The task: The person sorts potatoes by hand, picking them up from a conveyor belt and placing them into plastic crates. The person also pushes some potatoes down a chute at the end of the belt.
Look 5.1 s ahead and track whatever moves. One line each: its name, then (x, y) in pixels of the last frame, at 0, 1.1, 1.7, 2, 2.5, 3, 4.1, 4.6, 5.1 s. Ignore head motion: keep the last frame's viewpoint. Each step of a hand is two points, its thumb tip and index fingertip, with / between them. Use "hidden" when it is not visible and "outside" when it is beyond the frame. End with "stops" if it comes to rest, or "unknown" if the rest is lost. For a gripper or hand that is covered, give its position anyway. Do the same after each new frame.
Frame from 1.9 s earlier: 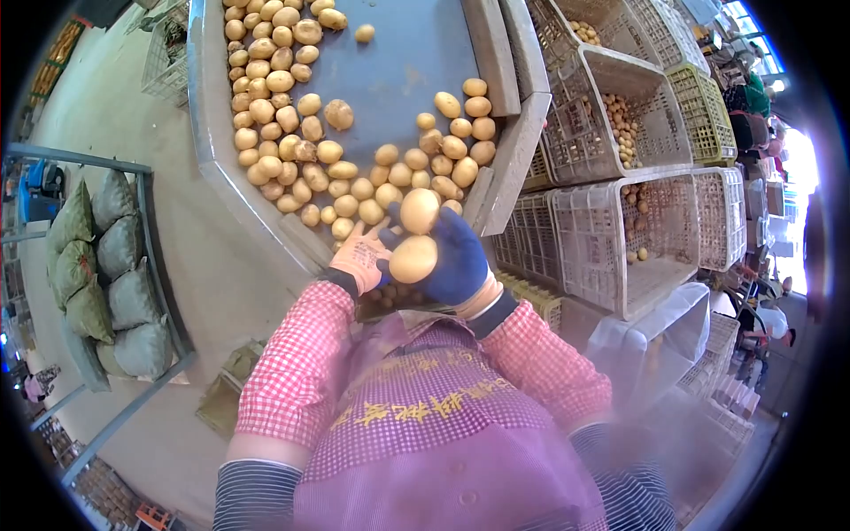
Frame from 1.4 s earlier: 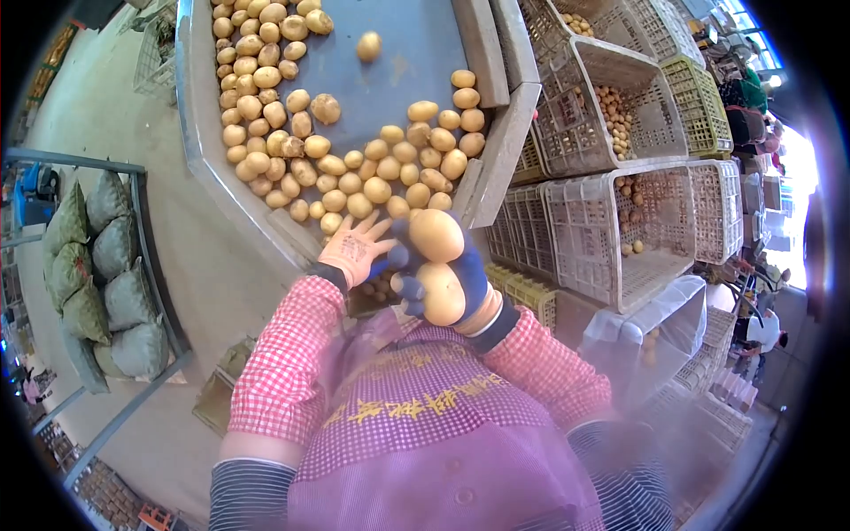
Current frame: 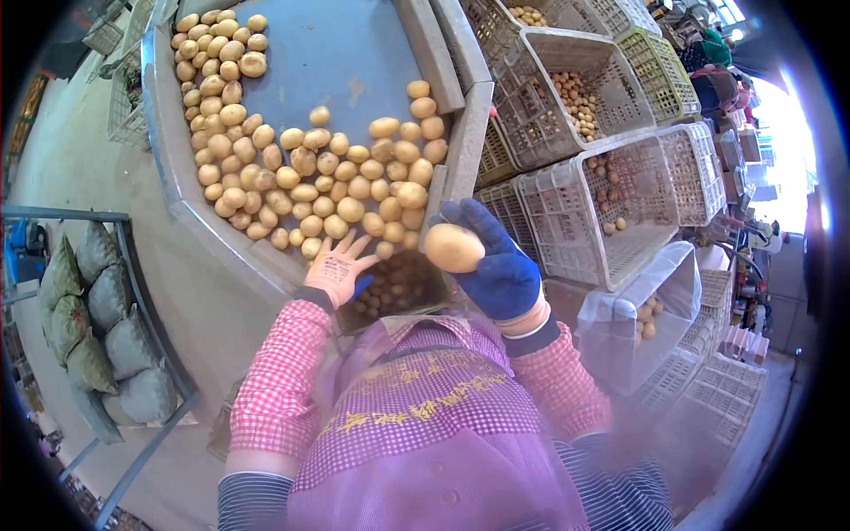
large oval potato: (453, 247) (518, 250) hidden hidden hidden hidden hidden hidden hidden
left hand: (365, 280)/(376, 256) (367, 280)/(382, 255) (379, 288)/(384, 261) (364, 276)/(366, 252) (363, 280)/(371, 258) (364, 281)/(371, 259) (362, 283)/(370, 259) (365, 279)/(373, 256) (358, 260)/(359, 231)
right hand: (488, 267)/(461, 203) (517, 275)/(524, 236) (412, 101)/(409, 79) (391, 228)/(379, 198) (362, 172)/(355, 148) (349, 168)/(326, 150) (635, 190)/(651, 172) (387, 236)/(375, 211) (395, 194)/(386, 160)

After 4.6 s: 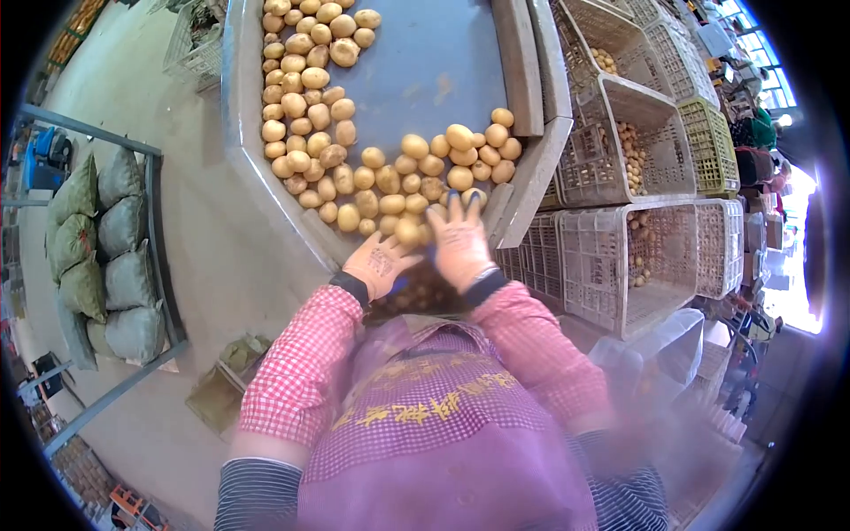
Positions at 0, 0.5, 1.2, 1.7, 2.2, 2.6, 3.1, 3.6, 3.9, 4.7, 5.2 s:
pair of yellow potatoes: hidden hidden hidden hidden hidden hidden hidden hidden hidden (441, 241) (450, 260)
left hand: (407, 274)/(420, 254) (408, 255)/(417, 227) (411, 283)/(424, 261) (411, 285)/(424, 266) (411, 283)/(424, 264) (408, 284)/(422, 265) (408, 283)/(422, 262) (408, 281)/(419, 261) (406, 278)/(420, 262) (414, 273)/(423, 253) (418, 277)/(430, 258)
right hand: (441, 239)/(435, 211) (459, 201)/(459, 165) (448, 238)/(434, 212) (447, 213)/(449, 176) (450, 201)/(456, 167) (451, 207)/(457, 180) (595, 181)/(594, 156) (454, 175)/(459, 147) (465, 170)/(460, 142) (432, 246)/(418, 199) (424, 295)/(416, 256)

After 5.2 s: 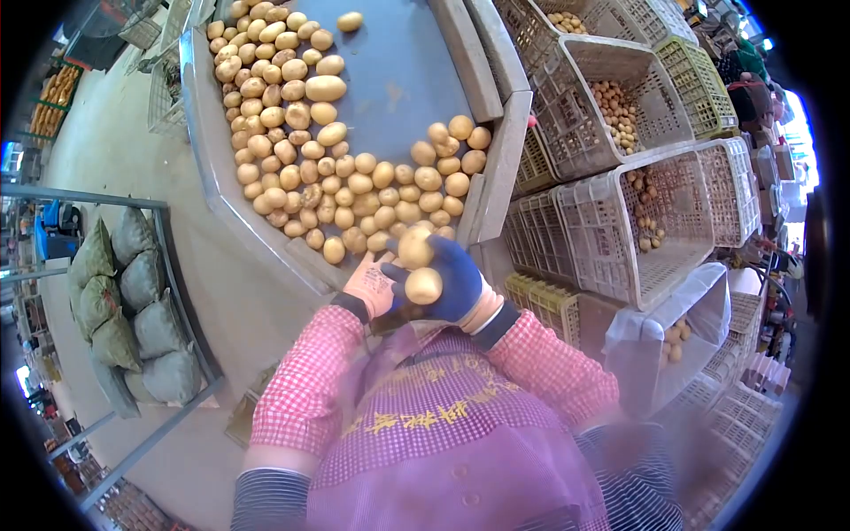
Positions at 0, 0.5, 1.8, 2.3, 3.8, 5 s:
yellow potato: hidden (452, 117) (452, 117) (437, 101) hidden hidden
large oblong potato: (325, 88) (325, 88) (325, 88) (325, 88) (325, 88) (353, 106)
left hand: (407, 283)/(418, 263) (408, 284)/(426, 266) (397, 290)/(409, 269) (394, 285)/(407, 267) (399, 290)/(411, 270) (388, 281)/(408, 267)
right hand: (398, 303)/(386, 266) (409, 299)/(403, 252) (444, 180)/(437, 168) (425, 113)/(429, 101) (649, 225)/(641, 206) (361, 121)/(350, 119)

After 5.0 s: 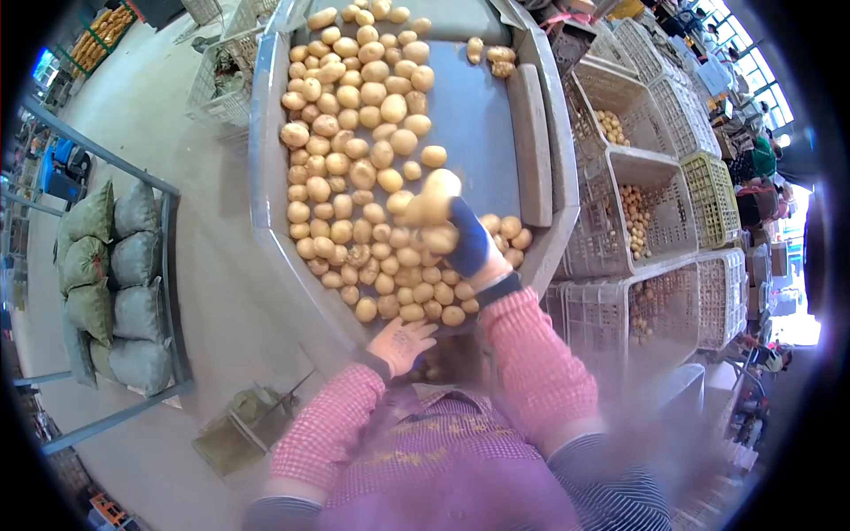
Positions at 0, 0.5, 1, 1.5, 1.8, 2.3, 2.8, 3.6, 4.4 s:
large oblong potato: (440, 194) (483, 293) (460, 294) (470, 303) (487, 312) (680, 451) (633, 310) hidden hidden
pair of tan potatoes: (428, 227) (455, 321) (441, 321) (442, 333) (469, 342) hidden hidden hidden hidden
right hand: (444, 211)/(427, 200) (440, 334)/(461, 286) (477, 298)/(446, 287) (432, 349)/(443, 303) (480, 339)/(470, 308) (686, 439)/(680, 435) (669, 319)/(650, 293) (542, 150)/(534, 139) (460, 192)/(463, 162)

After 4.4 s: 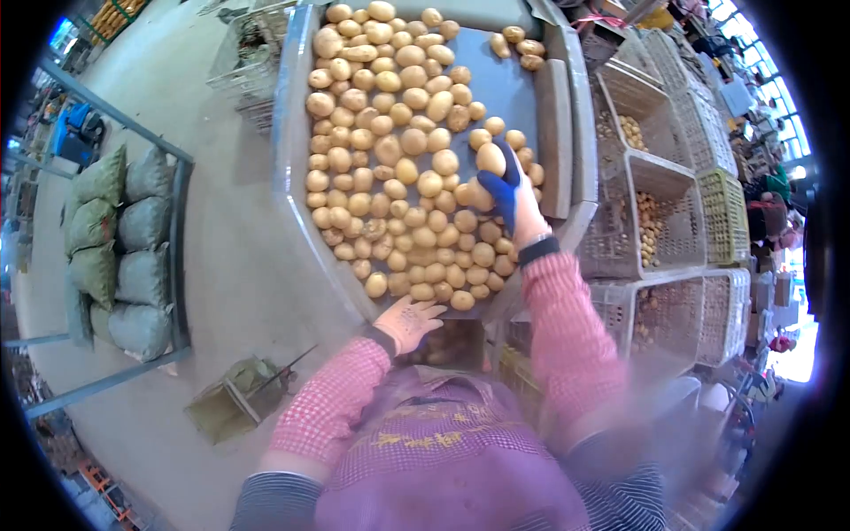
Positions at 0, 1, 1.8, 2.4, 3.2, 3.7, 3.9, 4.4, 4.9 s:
pair of round potatoes: (486, 175) (667, 416) hidden hidden hidden hidden hidden hidden hidden
right hand: (483, 173)/(487, 145) (673, 420)/(673, 409) (484, 230)/(482, 209) (440, 241)/(431, 224) (397, 242)/(382, 215) (394, 247)/(383, 229) (397, 249)/(388, 231) (416, 256)/(402, 237) (427, 281)/(411, 247)

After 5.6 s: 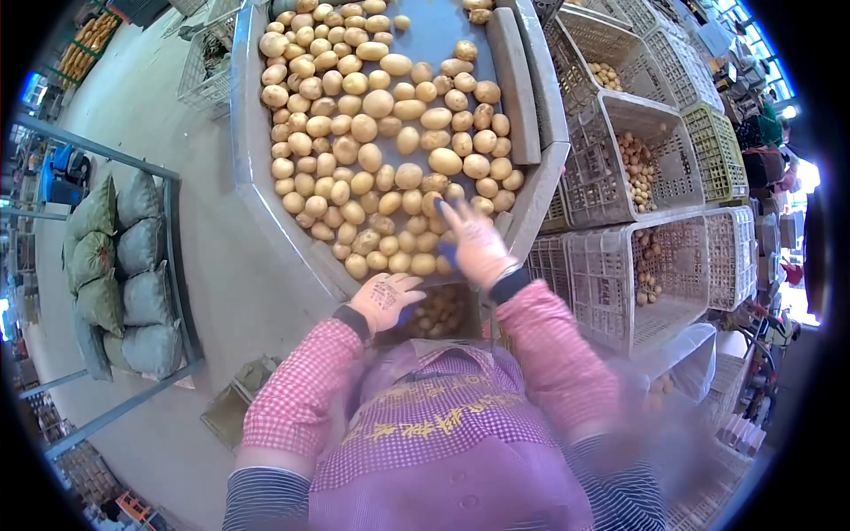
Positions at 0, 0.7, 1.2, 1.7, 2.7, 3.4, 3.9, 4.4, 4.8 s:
smooth oval potato: (445, 161) (453, 214) (460, 263) (555, 288) (634, 107) hidden hidden hidden hidden
medium yellow potato: hidden hidden hidden hidden hidden (432, 153) (426, 118) (438, 151) hidden
left hand: (401, 307)/(420, 295) (415, 304)/(431, 288) (415, 310)/(431, 290) (411, 310)/(429, 293) (410, 309)/(428, 294) (402, 280)/(395, 244) (409, 296)/(423, 280) (410, 299)/(421, 281) (408, 292)/(419, 280)
right hand: (448, 240)/(441, 203) (440, 219)/(437, 193) (447, 282)/(458, 234) (541, 312)/(565, 272) (644, 148)/(631, 137) (451, 275)/(432, 254) (411, 134)/(406, 116) (415, 161)/(405, 145) (400, 188)/(377, 168)

